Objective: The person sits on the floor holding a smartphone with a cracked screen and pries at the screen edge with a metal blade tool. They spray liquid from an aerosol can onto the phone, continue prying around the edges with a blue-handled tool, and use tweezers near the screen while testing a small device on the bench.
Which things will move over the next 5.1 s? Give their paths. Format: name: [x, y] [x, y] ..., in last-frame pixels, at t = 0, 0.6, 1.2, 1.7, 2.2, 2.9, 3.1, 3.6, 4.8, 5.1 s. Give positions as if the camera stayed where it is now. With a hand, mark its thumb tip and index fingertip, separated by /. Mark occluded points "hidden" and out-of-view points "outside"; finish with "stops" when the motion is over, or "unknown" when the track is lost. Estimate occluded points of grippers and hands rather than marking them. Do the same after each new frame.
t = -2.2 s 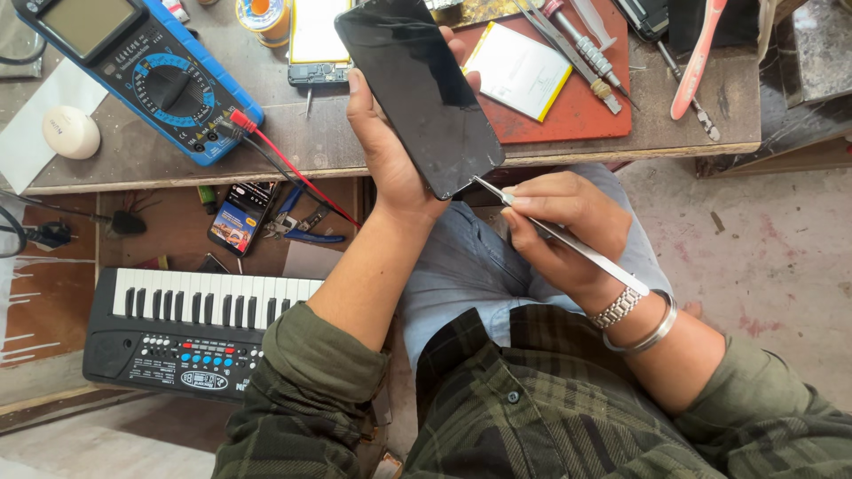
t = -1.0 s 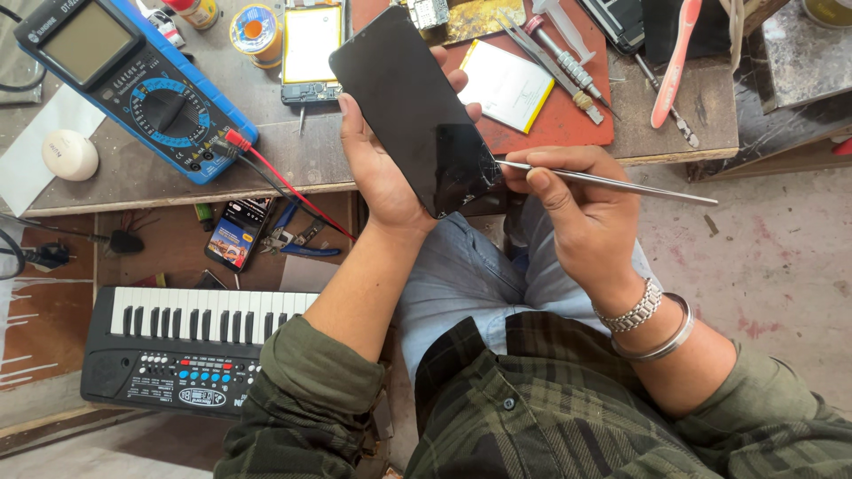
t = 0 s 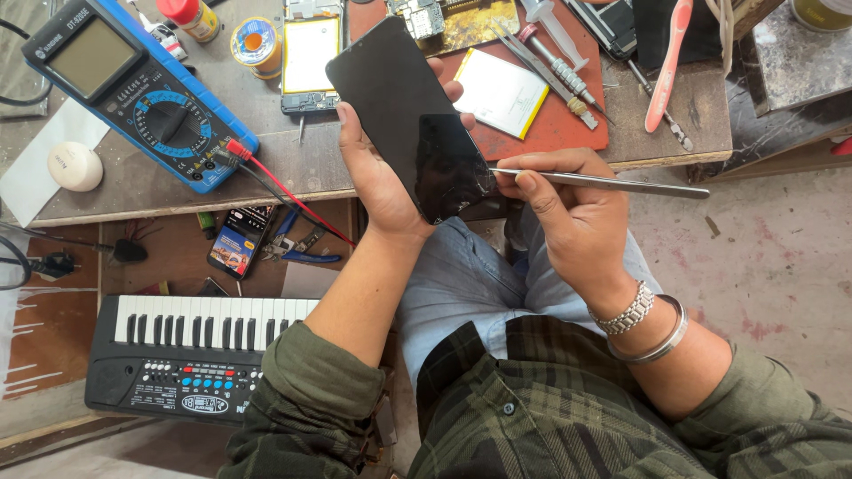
black smartphone with cracked screen: [410, 120] [409, 120] [407, 116] [407, 119] [406, 117] [393, 112] [393, 110] [382, 117] stops
long flat metal blade tool: [599, 182] [600, 190] [591, 196] [587, 153] [587, 192] [543, 173] [541, 168] [522, 168] [568, 27] [557, 11]
metal tweezers with taped blade end: [550, 81] [550, 81] [550, 81] [550, 81] [550, 81] [550, 81] [550, 81] [550, 81] [550, 81] [520, 60]
left hand: [337, 105]/[408, 57] [337, 103]/[410, 56] [334, 99]/[409, 55] [335, 103]/[419, 68] [332, 100]/[418, 69] [319, 94]/[408, 56] [321, 90]/[411, 52] [300, 90]/[386, 49] [290, 86]/[376, 42] [291, 84]/[383, 46]
right hand: [527, 175]/[524, 164] [528, 180]/[531, 166] [516, 179]/[519, 165] [529, 156]/[520, 156] [510, 176]/[516, 164] [475, 147]/[476, 132] [471, 145]/[472, 128] [444, 139]/[446, 123] [576, 88]/[585, 50] [537, 115]/[552, 77]

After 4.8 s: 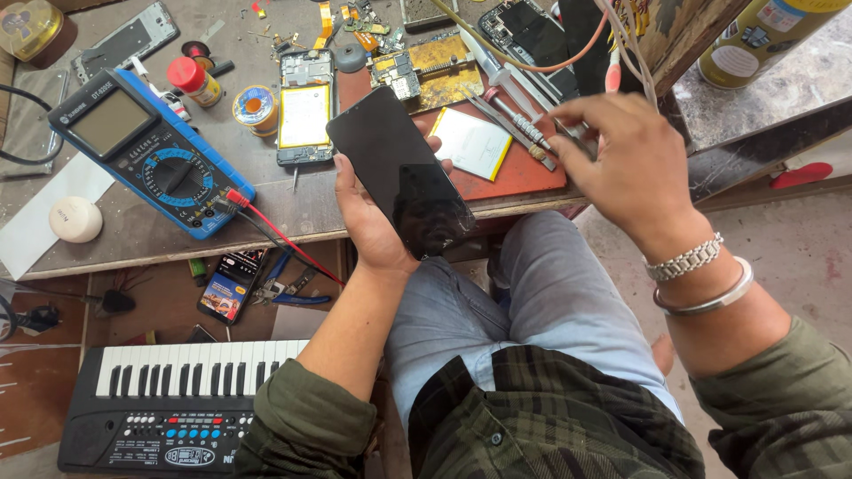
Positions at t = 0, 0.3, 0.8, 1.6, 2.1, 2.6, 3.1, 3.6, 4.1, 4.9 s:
black smartphone with cracked screen: [401, 173] [401, 174] [401, 175] [415, 181] [434, 201] stops
metal tweezers with taped blade end: [511, 129] [512, 127] [534, 115] [560, 118] [552, 125] [555, 132] [559, 132] [559, 134] [558, 135] [548, 140]
left hand: [333, 156]/[398, 119] [335, 155]/[404, 122] [331, 156]/[404, 123] [351, 148]/[428, 120] [385, 152]/[464, 154] [389, 154]/[466, 148] [390, 152]/[469, 146] stops
right hand: [557, 145]/[560, 118] [529, 166]/[537, 138] [553, 150]/[549, 113] [487, 134]/[496, 114] [498, 130]/[493, 118] [490, 135]/[491, 122] [492, 134]/[494, 120] [493, 136]/[495, 123] [492, 135]/[492, 119] [480, 141]/[482, 117]

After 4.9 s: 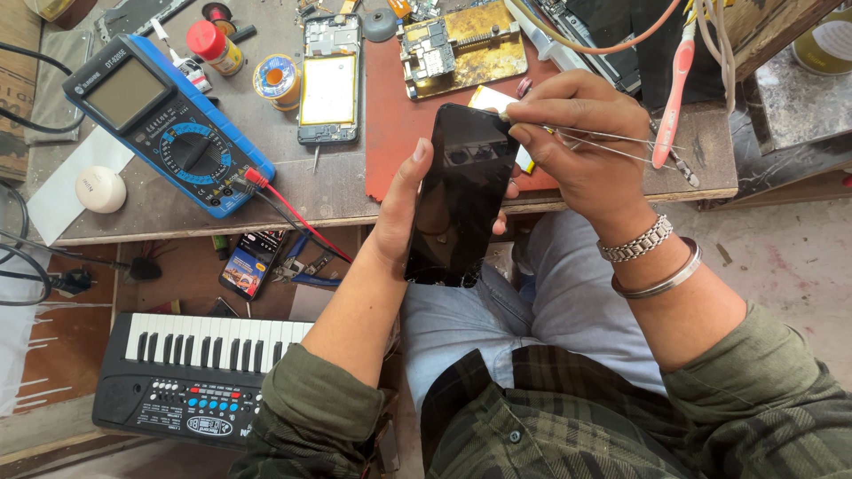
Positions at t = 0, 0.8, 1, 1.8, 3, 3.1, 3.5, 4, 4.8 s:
black smartphone with cracked screen: [461, 194] [458, 194] [459, 193] [454, 186] [423, 187] [423, 187] [426, 184] [446, 192] [435, 219]
metal tweezers with taped blade end: [591, 137] [583, 134] [587, 129] [650, 105] [528, 120] [526, 120] [529, 135] stops
yellow aerosol can with red straw: [825, 44] [825, 44] [825, 44] [825, 44] [825, 44] [825, 44] [825, 44] [825, 44] outside
left hand: [415, 137]/[498, 138] [413, 137]/[494, 136] [413, 136]/[495, 135] [403, 131]/[491, 130] [362, 130]/[452, 106] [361, 129]/[455, 108] [364, 129]/[445, 89] [384, 153]/[438, 79] [390, 165]/[473, 124]
right hand: [512, 132]/[516, 106] [507, 134]/[508, 106] [507, 129]/[508, 101] [595, 87]/[581, 71] [535, 140]/[539, 108] [535, 141]/[543, 106] [687, 81]/[703, 67] outside outside

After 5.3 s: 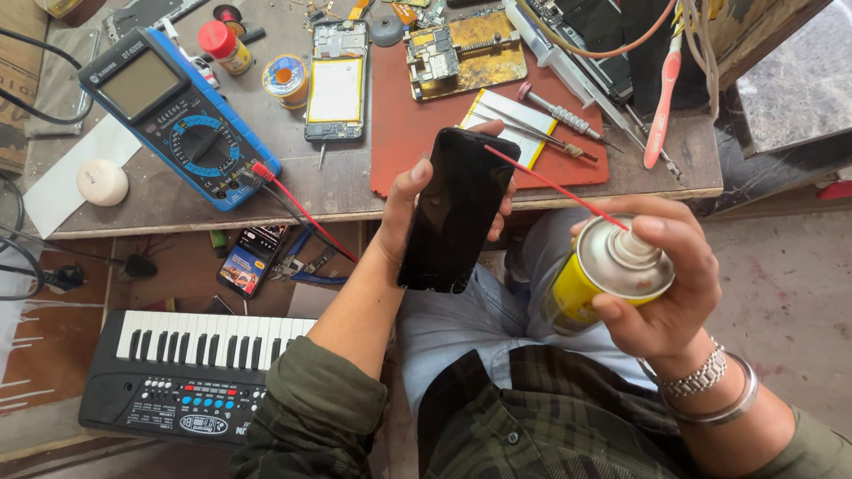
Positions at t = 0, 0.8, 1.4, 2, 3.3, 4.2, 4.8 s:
black smartphone with cracked screen: [458, 210] [455, 213] [456, 214] [458, 215] [455, 211] [451, 210] [440, 213]
yellow aerosol can with red straw: [599, 273] [600, 269] [599, 272] [598, 272] [597, 268] [700, 260] [832, 87]
left hand: [421, 162]/[498, 123] [419, 155]/[496, 130] [421, 158]/[497, 131] [421, 159]/[497, 132] [417, 154]/[493, 127] [412, 154]/[488, 124] [402, 155]/[471, 124]
right hand: [602, 301]/[648, 217] [591, 285]/[634, 205] [592, 290]/[636, 210] [589, 289]/[632, 210] [588, 285]/[631, 207] [757, 283]/[819, 204] unknown

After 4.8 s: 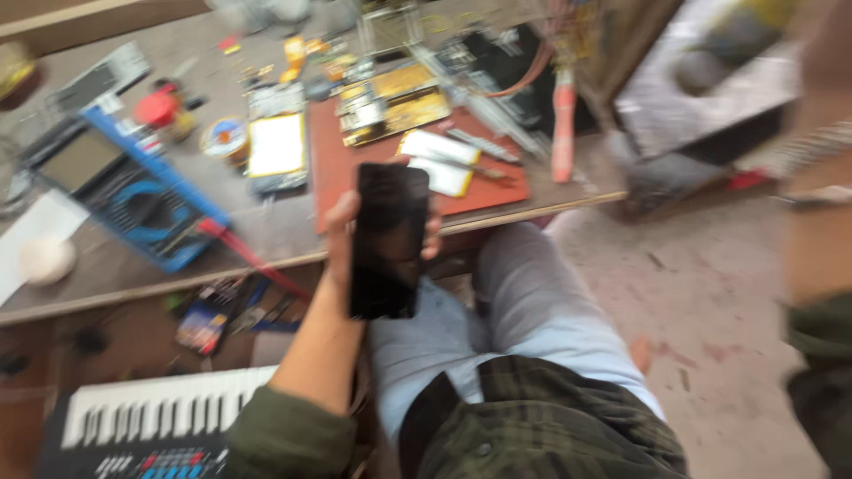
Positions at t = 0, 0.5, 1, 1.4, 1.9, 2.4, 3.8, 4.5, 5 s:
black smartphone with cracked screen: [389, 241] [380, 245] [388, 245] [394, 268] [389, 257] [409, 229] [377, 252] [375, 253] [375, 259]
yellow aerosol can with red straw: [686, 106] outside outside outside stops
pink toothbrush: [563, 122] [563, 122] [563, 122] [563, 122] [563, 122] hidden [565, 172] [599, 162] hidden
flat black panel: [543, 77] [543, 77] [543, 77] [543, 77] [543, 77] hidden [526, 63] hidden hidden
left hand: [345, 193]/[407, 159] [339, 202]/[392, 168] [347, 206]/[399, 166] [358, 208]/[405, 173] [340, 211]/[397, 169] [384, 208]/[423, 162] [324, 206]/[383, 157] [321, 207]/[382, 157] [321, 206]/[382, 167]

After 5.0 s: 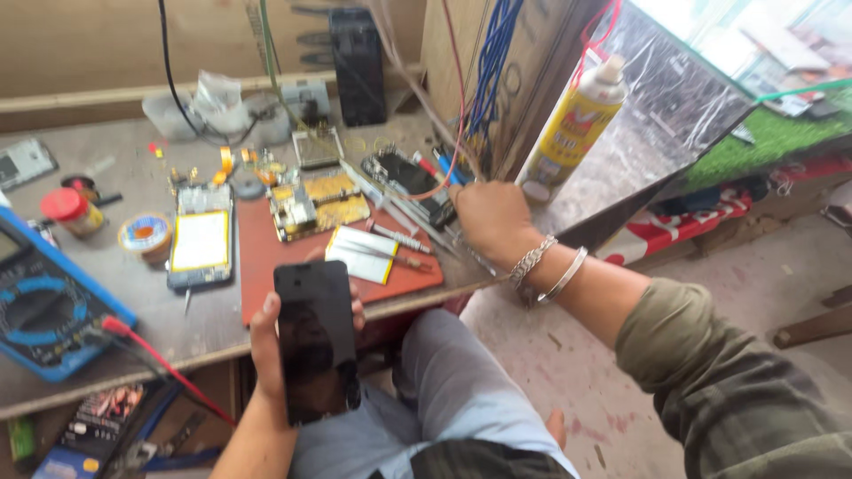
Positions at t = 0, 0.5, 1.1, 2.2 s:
blue-handled pry tool: [449, 170] [449, 175] [459, 272] hidden
right hand: [466, 203]/[463, 200] [469, 199]/[477, 195] [481, 310]/[450, 279] unknown

